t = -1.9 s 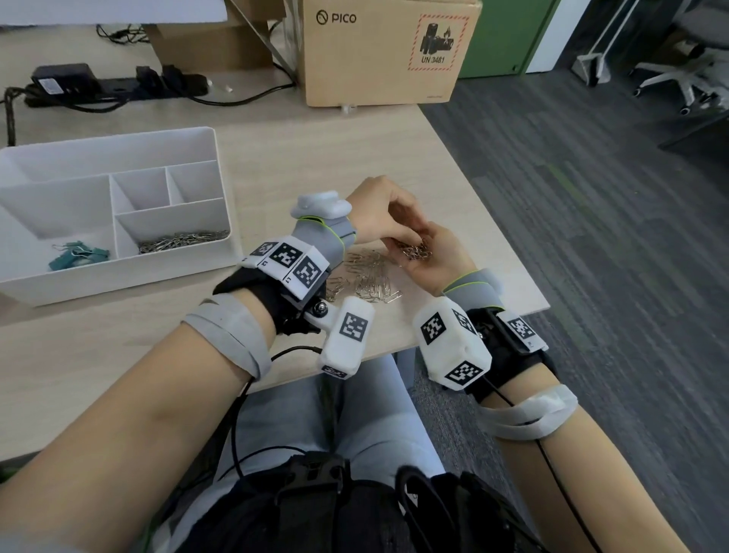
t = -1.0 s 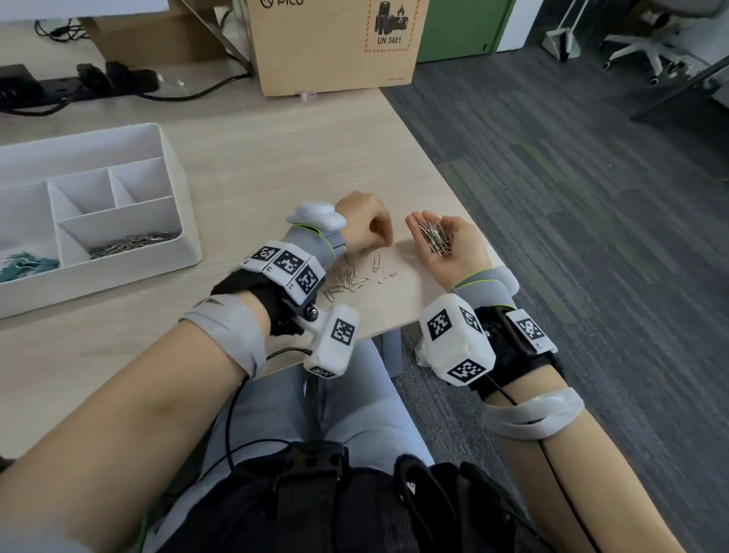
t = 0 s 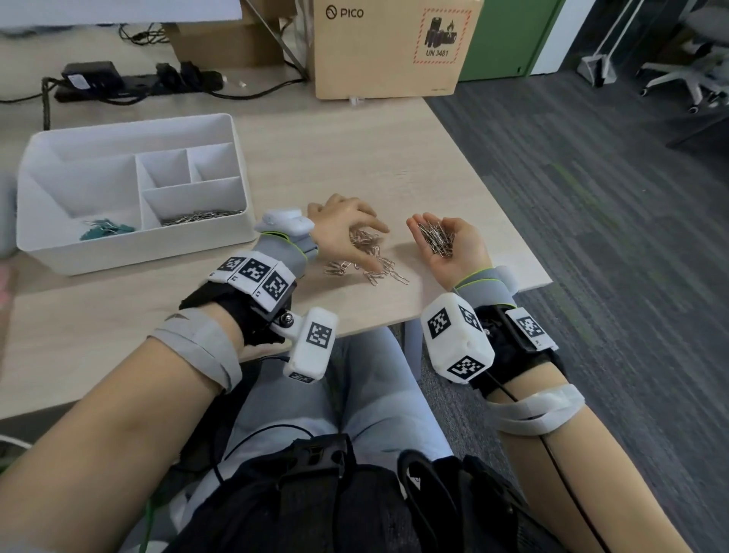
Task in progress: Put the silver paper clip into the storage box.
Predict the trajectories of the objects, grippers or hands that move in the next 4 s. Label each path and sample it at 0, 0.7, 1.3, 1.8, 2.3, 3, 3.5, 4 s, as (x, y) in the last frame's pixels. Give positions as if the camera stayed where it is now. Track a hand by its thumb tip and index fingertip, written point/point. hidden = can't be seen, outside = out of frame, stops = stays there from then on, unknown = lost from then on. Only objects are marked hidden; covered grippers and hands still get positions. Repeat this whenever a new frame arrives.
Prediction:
bunch of silver paper clips: (436, 238) (419, 237) (390, 225) (364, 208) (255, 191) (212, 198) (175, 220) hidden
left hand: (384, 271)/(387, 236) (378, 251)/(376, 243) (401, 215)/(400, 206) (362, 197)/(365, 187) (189, 148)/(196, 147) (165, 164)/(173, 163) (170, 166)/(174, 165) (214, 161)/(225, 155)
right hand: (439, 221)/(426, 215) (421, 220)/(407, 213) (379, 204)/(374, 197) (354, 186)/(338, 176) (243, 175)/(226, 172) (194, 190)/(187, 194) (194, 184)/(195, 189) (267, 163)/(257, 169)

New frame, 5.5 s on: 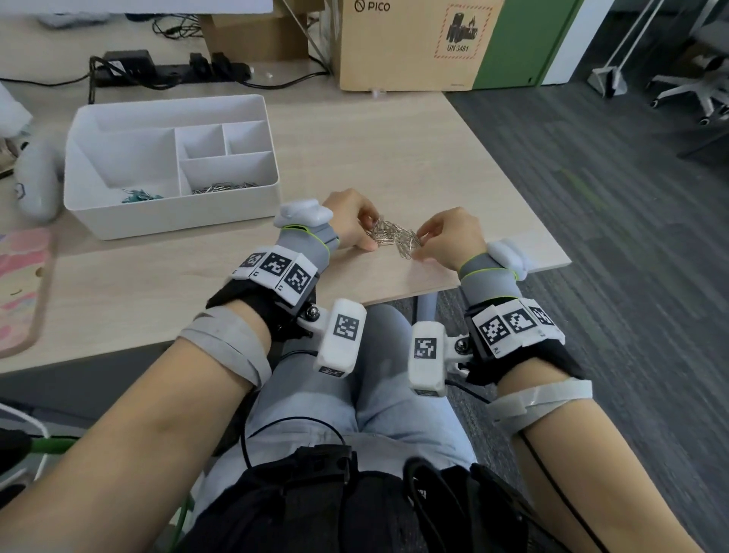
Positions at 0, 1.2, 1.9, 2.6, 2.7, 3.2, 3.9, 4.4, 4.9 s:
bunch of silver paper clips: (395, 237) (394, 226) (412, 193) (435, 211) (440, 212) (438, 216) (430, 213) (431, 212) (410, 211)
left hand: (376, 247)/(377, 220) (401, 224)/(400, 215) (417, 191)/(411, 185) (410, 170)/(418, 165) (413, 192)/(411, 180) (394, 217)/(391, 213) (389, 229)/(388, 215) (389, 219)/(382, 211) (407, 184)/(401, 180)
right hand: (416, 254)/(415, 238) (425, 209)/(413, 209) (420, 185)/(408, 186) (427, 181)/(424, 178) (433, 182)/(429, 178) (439, 187)/(432, 184) (428, 186)/(419, 181) (428, 183)/(419, 178) (408, 174)/(389, 174)

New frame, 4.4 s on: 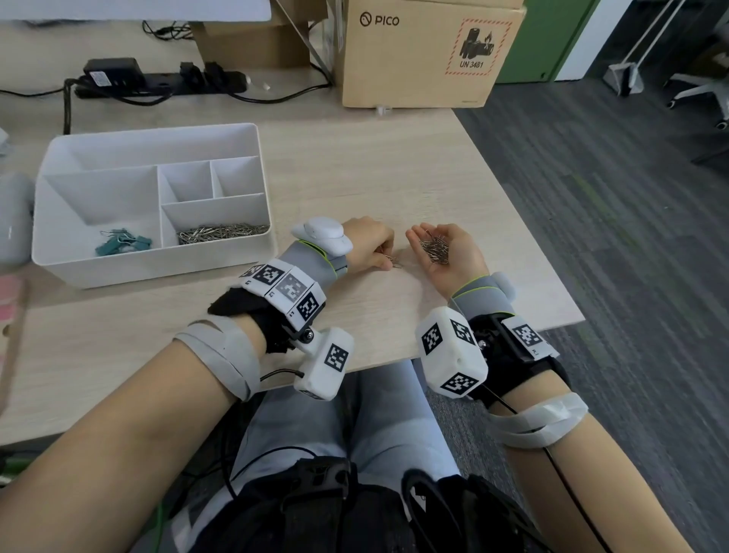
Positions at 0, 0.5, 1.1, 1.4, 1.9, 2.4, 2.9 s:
bunch of silver paper clips: (436, 249) (414, 247) (451, 248) (446, 247) (399, 237) (301, 216) (253, 220)
left hand: (390, 264)/(384, 252) (412, 231)/(405, 225) (401, 251)/(395, 243) (400, 242)/(392, 240) (396, 217)/(396, 214) (237, 171)/(251, 170) (192, 169)/(217, 177)
right hand: (435, 227)/(425, 223) (412, 219)/(392, 218) (450, 224)/(436, 222) (446, 225)/(432, 223) (392, 214)/(380, 207) (286, 194)/(270, 192) (226, 192)/(222, 207)

